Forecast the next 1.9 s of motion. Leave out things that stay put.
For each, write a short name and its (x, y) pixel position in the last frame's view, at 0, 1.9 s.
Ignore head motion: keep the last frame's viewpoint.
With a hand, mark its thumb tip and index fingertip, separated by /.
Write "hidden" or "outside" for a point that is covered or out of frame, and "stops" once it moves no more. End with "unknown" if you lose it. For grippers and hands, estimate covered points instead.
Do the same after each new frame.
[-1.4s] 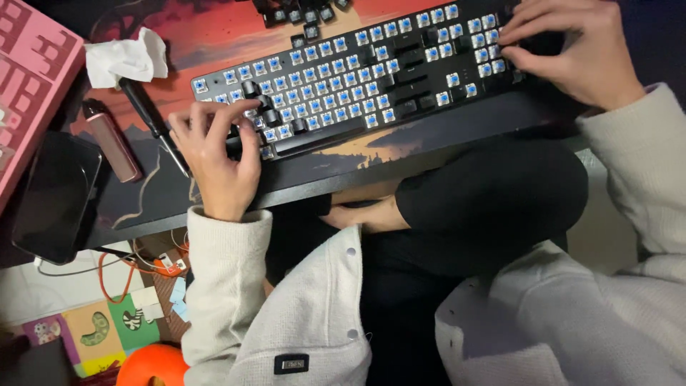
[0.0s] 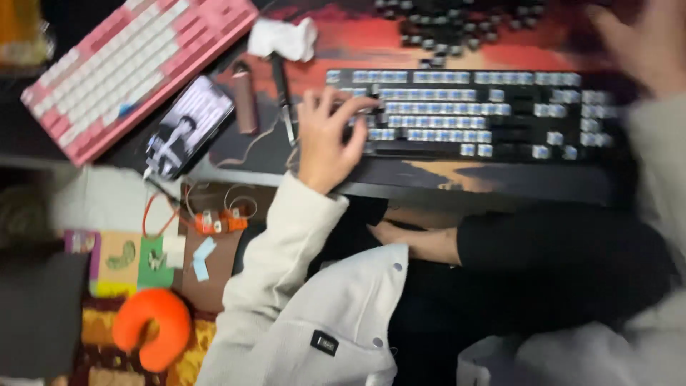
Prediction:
left hand: (361, 118)/(376, 103) (182, 186)/(136, 139)

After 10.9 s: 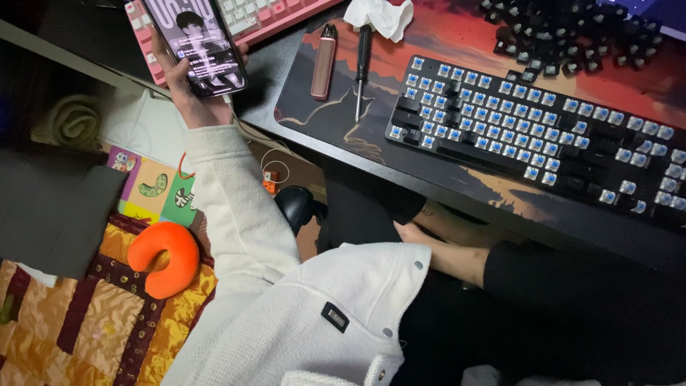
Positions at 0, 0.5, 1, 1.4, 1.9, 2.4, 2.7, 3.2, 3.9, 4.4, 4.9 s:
black smartphone: (196, 41) (194, 43) (170, 46) (186, 41) (243, 86) (260, 77) (266, 75) (278, 73) (262, 73) stops
black keycap: hidden hidden hidden hidden hidden hidden hidden (581, 127) (561, 163) stops
left hand: (189, 59)/(158, 22) (156, 53)/(184, 20) (153, 66)/(191, 27) (155, 54)/(170, 24) (219, 68)/(224, 51) (273, 111)/(245, 41) (276, 113)/(255, 45) (260, 107)/(270, 69) (385, 200)/(353, 165) (379, 174)/(336, 149) (409, 175)/(384, 149)

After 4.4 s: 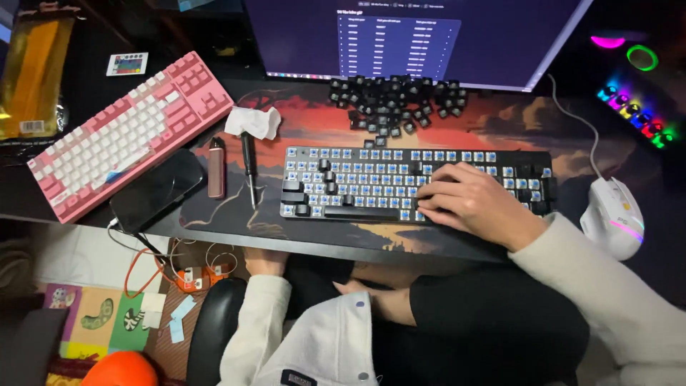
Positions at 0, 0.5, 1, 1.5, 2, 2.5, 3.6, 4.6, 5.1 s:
black keycap: hidden hidden hidden (421, 110) (421, 99) (422, 142) (548, 187) hidden hidden
left hand: (304, 246)/(260, 233) (326, 241)/(300, 223) (355, 260)/(341, 245) (348, 280)/(355, 279) (272, 171)/(284, 177) (274, 168)/(285, 176) (286, 171)/(295, 176) stops
right hand: (419, 210)/(427, 210) (418, 213)/(429, 214) (414, 138)/(419, 114) (422, 118)/(413, 107) (414, 118)/(411, 88) (405, 148)/(410, 132) (546, 190)/(555, 182) (453, 165)/(455, 139) (401, 139)/(412, 127)

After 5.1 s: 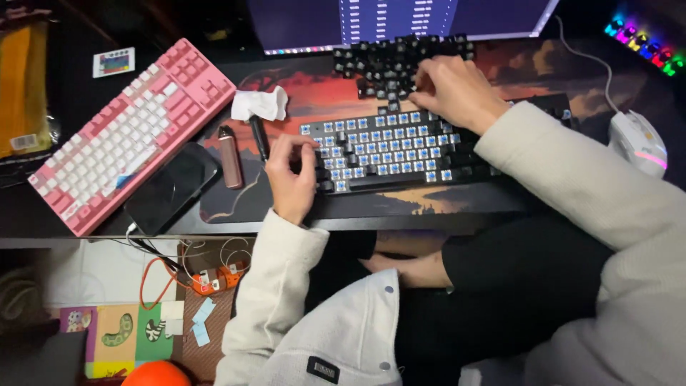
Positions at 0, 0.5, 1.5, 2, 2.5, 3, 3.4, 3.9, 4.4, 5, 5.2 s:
black keycap: hidden (411, 92) (411, 92) (425, 101) (428, 160) (423, 164) stops
black keycap: hidden hidden hidden hidden hidden hidden hidden hidden (415, 87) (430, 81) (432, 81)
right hand: (412, 99)/(422, 85) (405, 104)/(404, 84) (419, 104)/(405, 85) (426, 115)/(425, 95) (429, 166)/(422, 158) (426, 170)/(421, 160) (426, 177)/(427, 167) (432, 186)/(433, 173) (414, 96)/(414, 75) (434, 75)/(413, 76) (424, 94)/(416, 82)

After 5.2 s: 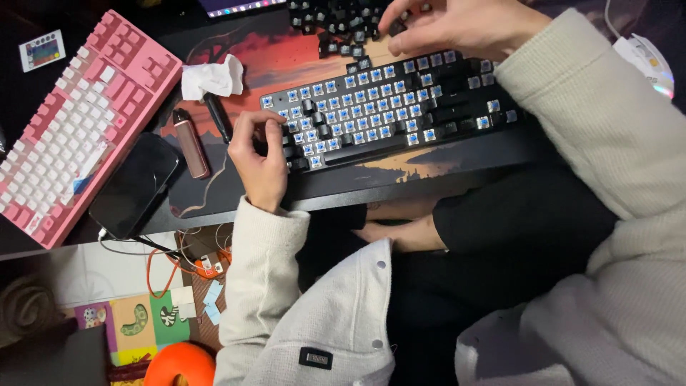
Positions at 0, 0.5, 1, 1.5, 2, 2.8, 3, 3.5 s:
white wired mouse: (646, 66) (646, 66) (646, 66) (646, 66) (646, 66) (637, 72) stops
black keycap: (397, 29) (402, 59) (421, 76) stops
right hand: (392, 46)/(382, 32) (403, 72)/(390, 54) (428, 85)/(425, 68) (427, 90)/(428, 73) (433, 88)/(427, 66) (615, 80)/(629, 40) (615, 84)/(622, 49) (614, 91)/(634, 43)

